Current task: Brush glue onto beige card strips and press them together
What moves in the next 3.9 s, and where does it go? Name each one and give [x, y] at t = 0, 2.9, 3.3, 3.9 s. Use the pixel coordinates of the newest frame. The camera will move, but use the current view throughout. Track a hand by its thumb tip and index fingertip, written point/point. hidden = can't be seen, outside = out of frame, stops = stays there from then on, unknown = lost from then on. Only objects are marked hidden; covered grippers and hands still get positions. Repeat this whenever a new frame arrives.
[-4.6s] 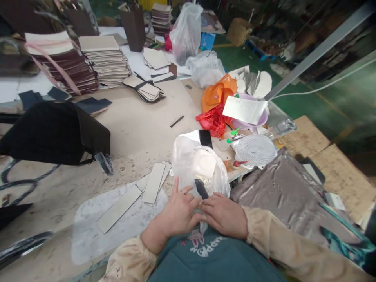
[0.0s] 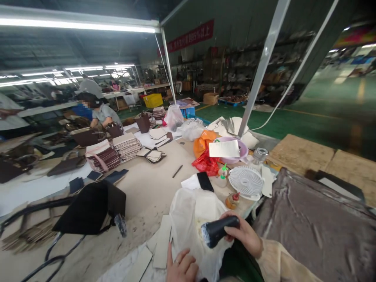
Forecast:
black tapered plastic tube: [220, 230] hidden hidden [137, 183]
white tissue: [190, 183] hidden [198, 165] [178, 198]

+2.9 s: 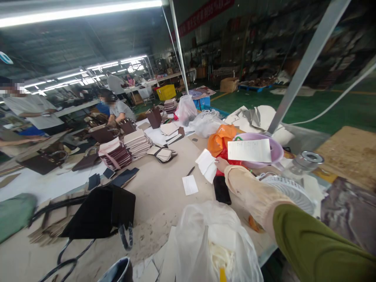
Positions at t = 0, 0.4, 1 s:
white tissue: hidden [214, 170] [183, 221]

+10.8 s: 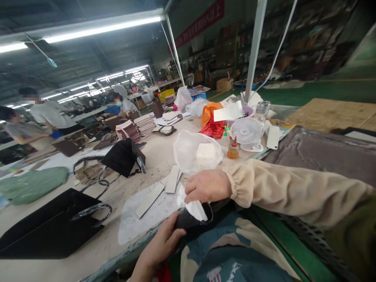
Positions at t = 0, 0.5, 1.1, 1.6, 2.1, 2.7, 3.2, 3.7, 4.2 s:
black tapered plastic tube: [187, 215] [193, 223] [193, 228] [193, 232] [190, 236] [189, 233] [186, 235] [193, 235] [191, 232]
white tissue: [192, 204] [190, 203] [188, 209] [196, 194] [186, 218] [183, 216] [185, 214] [179, 219] [184, 207]
right hand: [195, 201]/[187, 204] [196, 202]/[191, 202] [195, 207]/[189, 207] [204, 190]/[200, 192] [202, 222]/[189, 218] [193, 213]/[196, 215] [195, 215]/[198, 223] [194, 216]/[191, 217] [195, 213]/[199, 220]

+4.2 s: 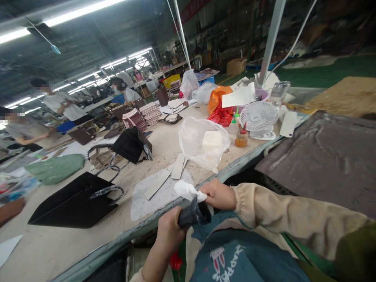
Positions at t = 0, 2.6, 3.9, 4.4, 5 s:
black tapered plastic tube: [194, 214] [177, 222] [170, 206] [181, 207] [197, 207]
white tissue: [189, 191] [192, 165] [194, 195] [181, 188] [203, 169]
left hand: [182, 222]/[184, 217] [186, 236]/[183, 223] [172, 214]/[169, 209] [193, 215]/[188, 215] [207, 221]/[200, 219]
right hand: [199, 197]/[203, 204] [199, 176]/[194, 177] [198, 180]/[193, 185] [196, 199]/[186, 189] [212, 172]/[211, 180]

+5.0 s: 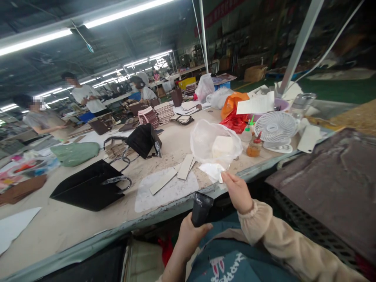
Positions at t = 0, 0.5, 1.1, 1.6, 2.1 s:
white tissue: [213, 172] [193, 187] [191, 197] [208, 173] [193, 189]
left hand: [210, 225]/[203, 221] [200, 219]/[192, 216] [197, 222]/[189, 218] [195, 225]/[187, 222] [196, 228]/[190, 223]
right hand: [222, 176]/[219, 184] [200, 199]/[205, 201] [202, 199]/[201, 195] [210, 183]/[210, 193] [200, 200]/[201, 203]

